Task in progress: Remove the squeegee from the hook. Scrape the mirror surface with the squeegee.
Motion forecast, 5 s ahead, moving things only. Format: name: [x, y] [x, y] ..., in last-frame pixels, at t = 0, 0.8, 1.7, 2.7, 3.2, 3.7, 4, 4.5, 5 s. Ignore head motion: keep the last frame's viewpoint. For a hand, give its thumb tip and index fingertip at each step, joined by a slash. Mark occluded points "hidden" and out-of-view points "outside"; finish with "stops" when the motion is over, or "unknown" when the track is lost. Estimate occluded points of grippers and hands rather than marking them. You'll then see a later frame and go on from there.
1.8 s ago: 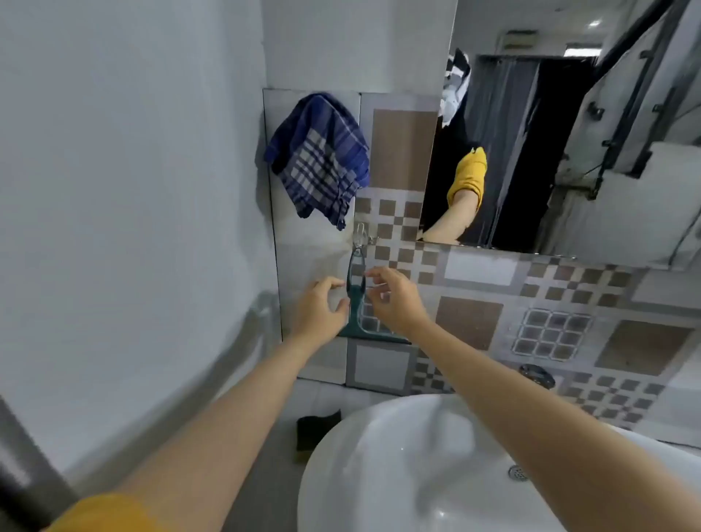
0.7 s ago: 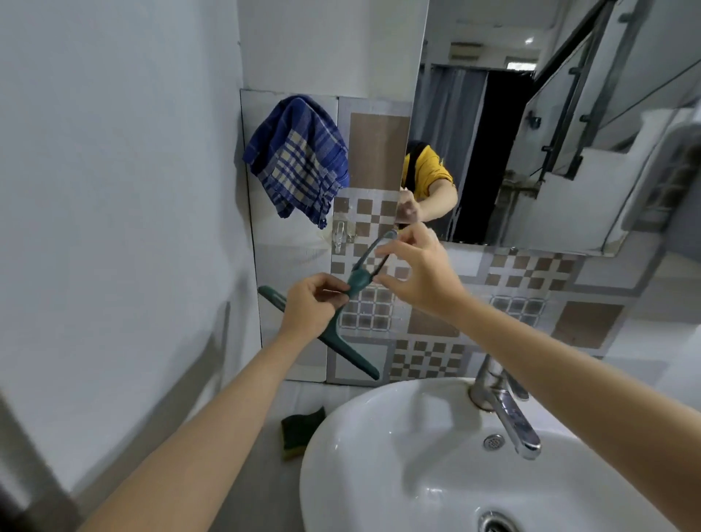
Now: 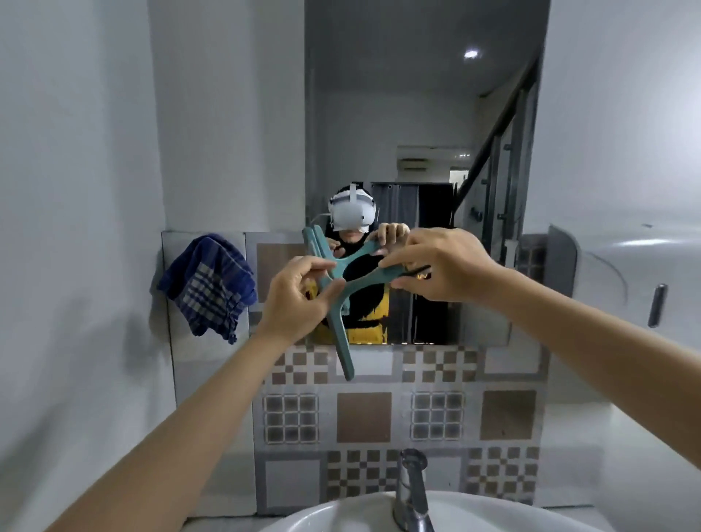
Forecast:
teal squeegee: [348, 290] [335, 49] [382, 56] [496, 55] [516, 68] [484, 96] [449, 108] [339, 124] [345, 143]
left hand: [345, 282]/[337, 267] [313, 233]/[307, 184] [312, 244]/[306, 186] stops
right hand: [393, 283]/[381, 264] [371, 44]/[363, 26] [427, 55]/[419, 39] [543, 69]/[542, 57] [542, 96]/[547, 90] [480, 115]/[487, 115] [436, 121]/[445, 126] [328, 143]/[336, 145] [352, 178]/[363, 168]

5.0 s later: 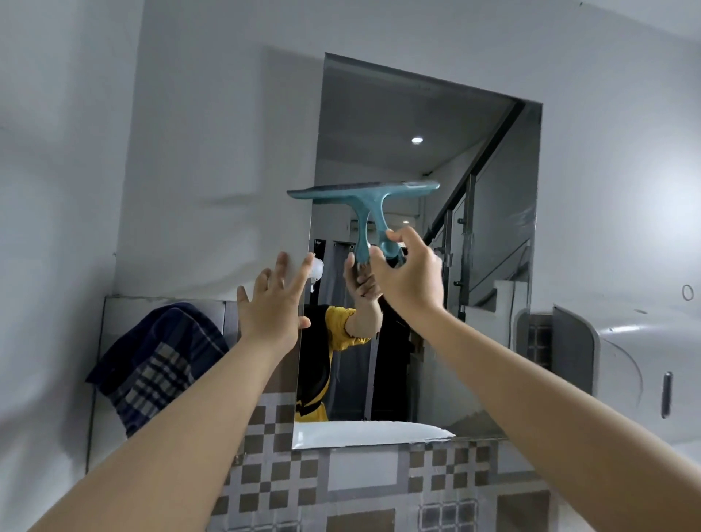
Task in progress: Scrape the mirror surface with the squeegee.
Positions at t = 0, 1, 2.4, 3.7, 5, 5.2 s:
teal squeegee: [375, 205] [460, 216] [514, 253] [373, 275] [429, 284] [440, 289]
left hand: [307, 315]/[307, 249] [316, 341]/[313, 259] [311, 339]/[308, 264] [302, 377]/[299, 303] [304, 379]/[301, 317] [302, 382]/[300, 318]
right hand: [376, 244]/[387, 234] [496, 246]/[492, 225] [512, 274]/[519, 275] [354, 311]/[368, 308] [467, 326]/[463, 301] [480, 336]/[477, 311]

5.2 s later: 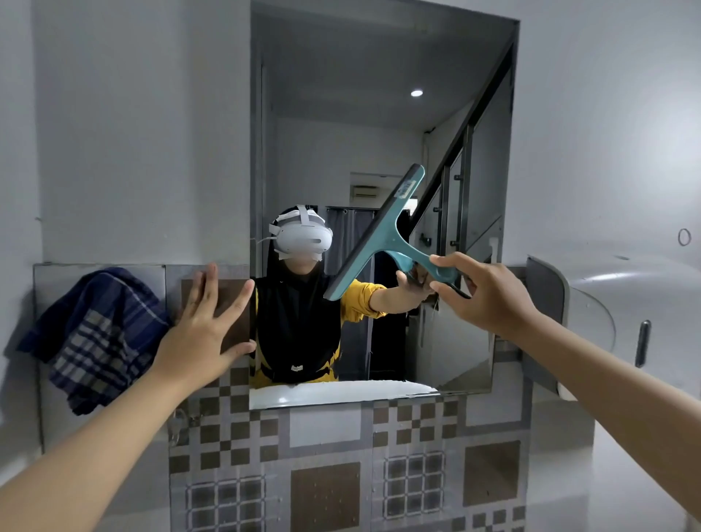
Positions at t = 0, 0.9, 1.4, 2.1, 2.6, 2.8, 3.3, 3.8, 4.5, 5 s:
teal squeegee: [394, 242] [487, 278] [461, 302] [413, 307] [336, 313] [303, 313] [301, 335] [329, 333] [399, 346] [462, 369]
left hand: [255, 346]/[247, 281] [245, 347]/[244, 281] [243, 352]/[240, 285] [253, 347]/[245, 279] [254, 341]/[243, 284] [244, 372]/[247, 312] [254, 396]/[247, 340] [251, 399]/[248, 359] [250, 403]/[249, 359] [251, 397]/[248, 357]
right hand: [436, 290]/[433, 264] [506, 327]/[512, 311] [472, 351]/[481, 341] [400, 333]/[409, 339] [302, 326]/[317, 332] [270, 339]/[284, 342] [283, 394]/[300, 377] [343, 399]/[353, 369] [436, 414]/[437, 381] [495, 438]/[498, 411]

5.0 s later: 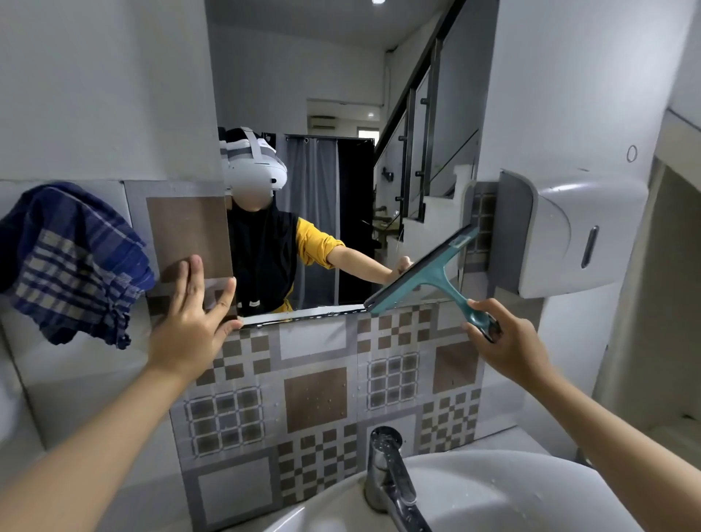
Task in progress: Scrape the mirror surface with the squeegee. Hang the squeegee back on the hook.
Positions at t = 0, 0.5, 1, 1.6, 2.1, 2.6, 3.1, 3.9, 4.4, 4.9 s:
teal squeegee: [438, 277] [435, 296] [423, 311] [379, 316] [330, 328] [298, 338] [306, 366] [264, 448] [218, 499] [165, 476]
left hand: [240, 316]/[231, 280] [240, 312]/[231, 279] [236, 323]/[231, 283] [236, 324]/[231, 284] [209, 331]/[218, 282] [200, 337]/[204, 288] [202, 336]/[204, 286] [264, 465]/[275, 459] [218, 483]/[228, 470] [149, 469]/[143, 433]
right hand: [466, 332]/[470, 310] [439, 345]/[446, 336] [416, 348]/[420, 350] [365, 348]/[370, 350] [296, 362]/[303, 363] [258, 388]/[267, 386] [277, 421]/[287, 415] [281, 518]/[281, 477] [266, 442]/[272, 394] [156, 395]/[169, 347]

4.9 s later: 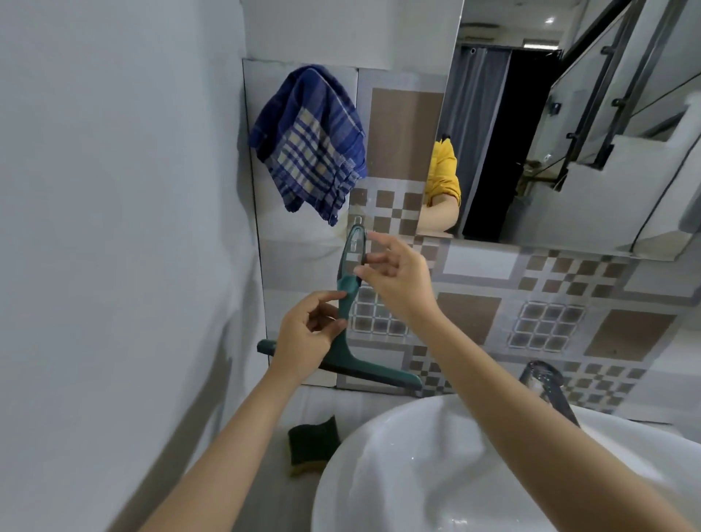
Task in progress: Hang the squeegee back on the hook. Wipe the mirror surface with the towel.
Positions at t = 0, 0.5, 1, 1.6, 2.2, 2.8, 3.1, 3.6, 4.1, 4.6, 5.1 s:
teal squeegee: [342, 335] [342, 334] [353, 317] [353, 317] [353, 317] [353, 317] [353, 317] hidden hidden hidden hidden
blue plaid towel: [310, 143] [310, 143] [310, 143] [322, 148] [341, 170] [551, 220] [614, 200] outside outside outside outside
left hand: [346, 322]/[346, 294] [342, 331]/[347, 304] [293, 194]/[287, 172] [301, 49]/[313, 52] [350, 22]/outside [608, 65]/[647, 8] outside outside outside outside outside
right hand: [358, 269]/[369, 234] [355, 285]/[361, 257] [362, 148]/[370, 136] [325, 86]/[318, 51] [356, 73]/outside [688, 128]/[664, 67] outside outside outside outside outside

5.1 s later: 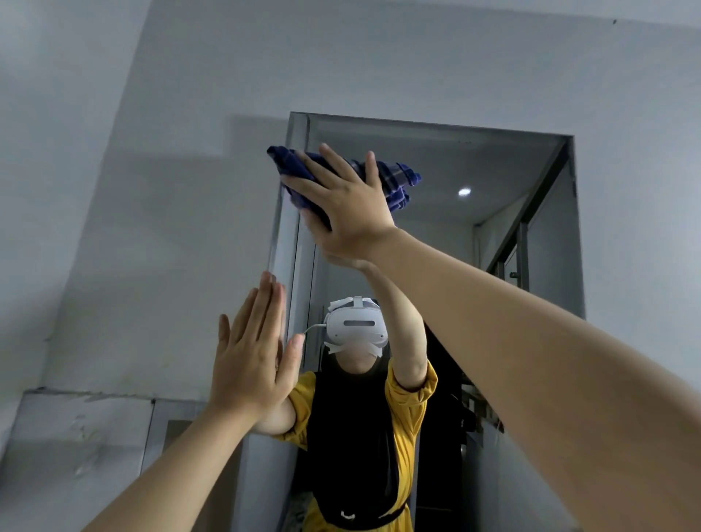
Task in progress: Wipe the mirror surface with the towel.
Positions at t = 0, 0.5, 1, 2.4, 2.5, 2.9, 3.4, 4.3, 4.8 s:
blue plaid towel: [344, 182] [555, 215] [499, 257] [514, 267] [551, 275] [510, 327] [296, 299] [552, 399] [323, 376]
left hand: [296, 331]/[279, 286] [293, 341]/[275, 293] [283, 343]/[266, 295] [254, 422]/[251, 369] [256, 421]/[249, 368] [252, 421]/[247, 367] [238, 475]/[237, 411] [243, 480]/[246, 423] [232, 523]/[239, 454]
right hand: [306, 206]/[287, 176] [514, 222]/[512, 185] [452, 252]/[457, 219] [478, 278]/[475, 241] [514, 281]/[517, 244] [461, 317]/[472, 285] [246, 318]/[242, 281] [513, 389]/[530, 357] [274, 388]/[275, 349]

